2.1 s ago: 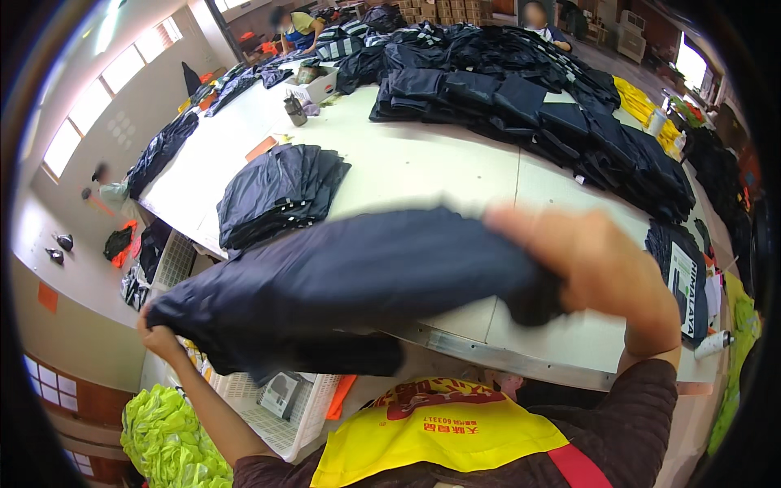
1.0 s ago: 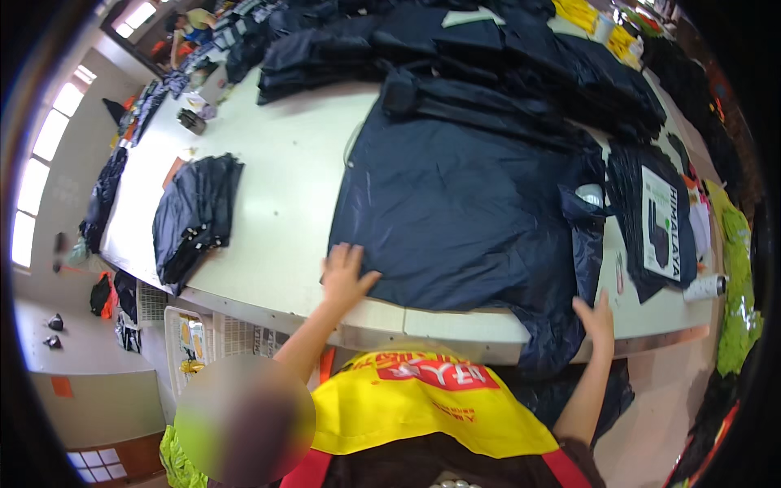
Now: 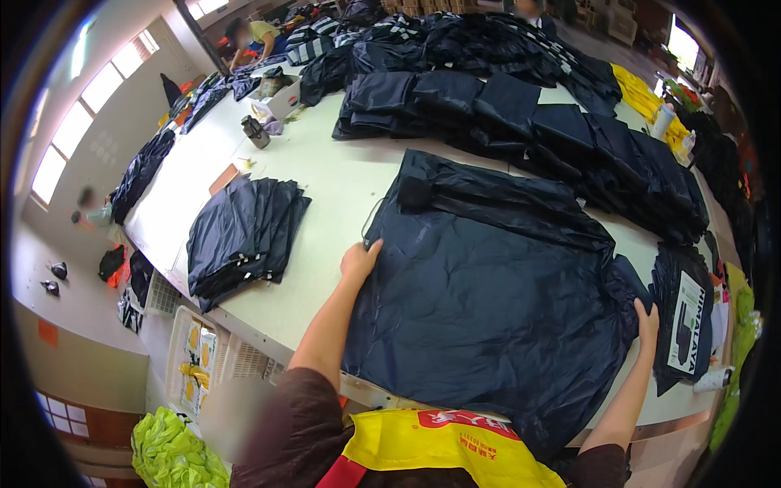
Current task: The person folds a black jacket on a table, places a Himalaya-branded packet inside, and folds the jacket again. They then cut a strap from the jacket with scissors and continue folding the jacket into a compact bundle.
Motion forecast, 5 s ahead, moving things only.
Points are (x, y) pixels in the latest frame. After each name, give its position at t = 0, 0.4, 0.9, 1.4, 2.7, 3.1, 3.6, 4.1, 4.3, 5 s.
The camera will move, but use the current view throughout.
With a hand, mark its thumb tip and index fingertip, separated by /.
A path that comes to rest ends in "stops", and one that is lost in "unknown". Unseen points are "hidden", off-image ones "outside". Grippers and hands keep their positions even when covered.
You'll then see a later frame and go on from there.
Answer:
black jacket: (488, 293) (491, 297) (488, 284) (504, 308) (459, 309) (475, 314) (477, 323) (464, 316) (465, 313) (448, 329)
left hand: (376, 243)/(362, 254) (362, 226)/(354, 231) (402, 224)/(394, 203) (390, 329)/(385, 296) (342, 314)/(335, 301) (349, 263)/(343, 270) (315, 306)/(322, 314) (315, 307)/(314, 307) (324, 310)/(317, 305) (293, 357)/(297, 352)
right hand: (638, 300)/(650, 299) (645, 301)/(649, 308) (582, 256)/(596, 241) (609, 374)/(619, 365) (492, 413)/(494, 398) (482, 416)/(481, 395) (563, 383)/(573, 379) (505, 399)/(518, 370) (503, 404)/(516, 372) (547, 414)/(538, 402)

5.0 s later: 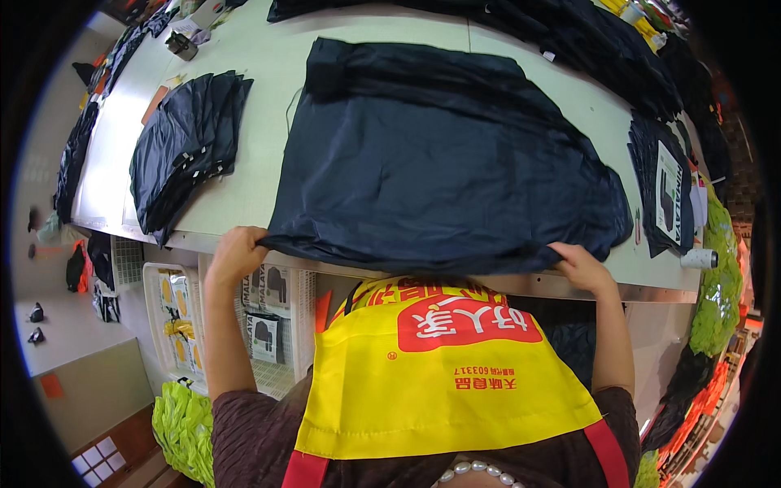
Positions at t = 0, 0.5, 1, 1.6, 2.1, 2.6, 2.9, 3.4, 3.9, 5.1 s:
black jacket: (433, 165) (432, 176) (442, 171) (424, 164) (429, 161) (421, 150) (431, 173) (461, 188) (441, 168) (518, 183)
left hand: (261, 244)/(265, 239) (337, 180)/(328, 153) (304, 98)/(287, 106) (300, 121)/(292, 121) (321, 102)/(317, 85) (281, 86)/(272, 82) (252, 201)/(259, 181) (309, 180)/(298, 154) (303, 189)/(277, 188) (429, 167)/(419, 166)
right hand: (555, 259)/(543, 246) (512, 216)/(525, 186) (542, 160)/(538, 135) (536, 165)/(539, 154) (486, 122)/(493, 97) (528, 89)/(528, 81) (541, 204)/(531, 189) (480, 208)/(490, 182) (553, 163)/(562, 145) (391, 234)/(380, 219)

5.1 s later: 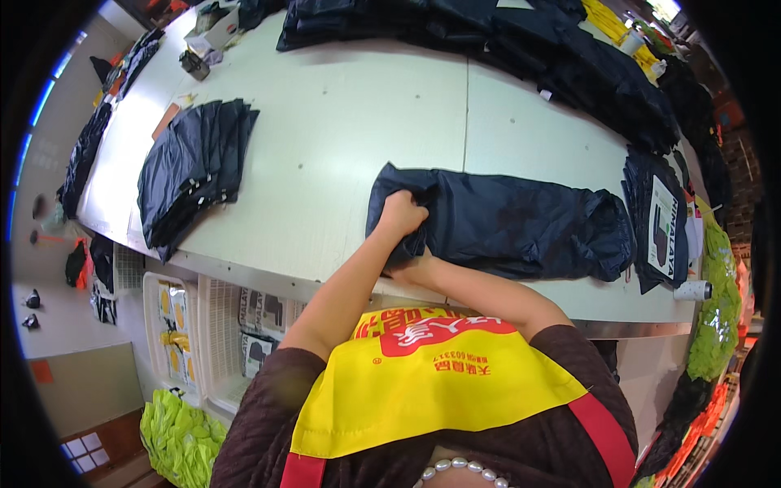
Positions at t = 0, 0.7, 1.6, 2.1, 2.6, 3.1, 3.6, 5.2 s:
black jacket: (506, 226) (517, 223) (502, 228) (489, 220) (532, 228) (531, 230) (501, 191) (465, 230)
folded black garment: (525, 30) (525, 30) (514, 29) (461, 120) (440, 216) (452, 220) (422, 213) hidden
left hand: (421, 210)/(412, 209) (416, 217)/(405, 188) (417, 227)/(396, 194) (422, 217)/(431, 196) (454, 280)/(450, 257) (454, 250)/(456, 204) (463, 226)/(448, 185) (444, 252)/(417, 214)
right hand: (383, 273)/(374, 257) (421, 212)/(411, 188) (517, 38)/(519, 36) (548, 142)/(543, 128) (502, 232)/(485, 227) (618, 248)/(631, 259) (530, 216)/(540, 183) (481, 206)/(514, 178)

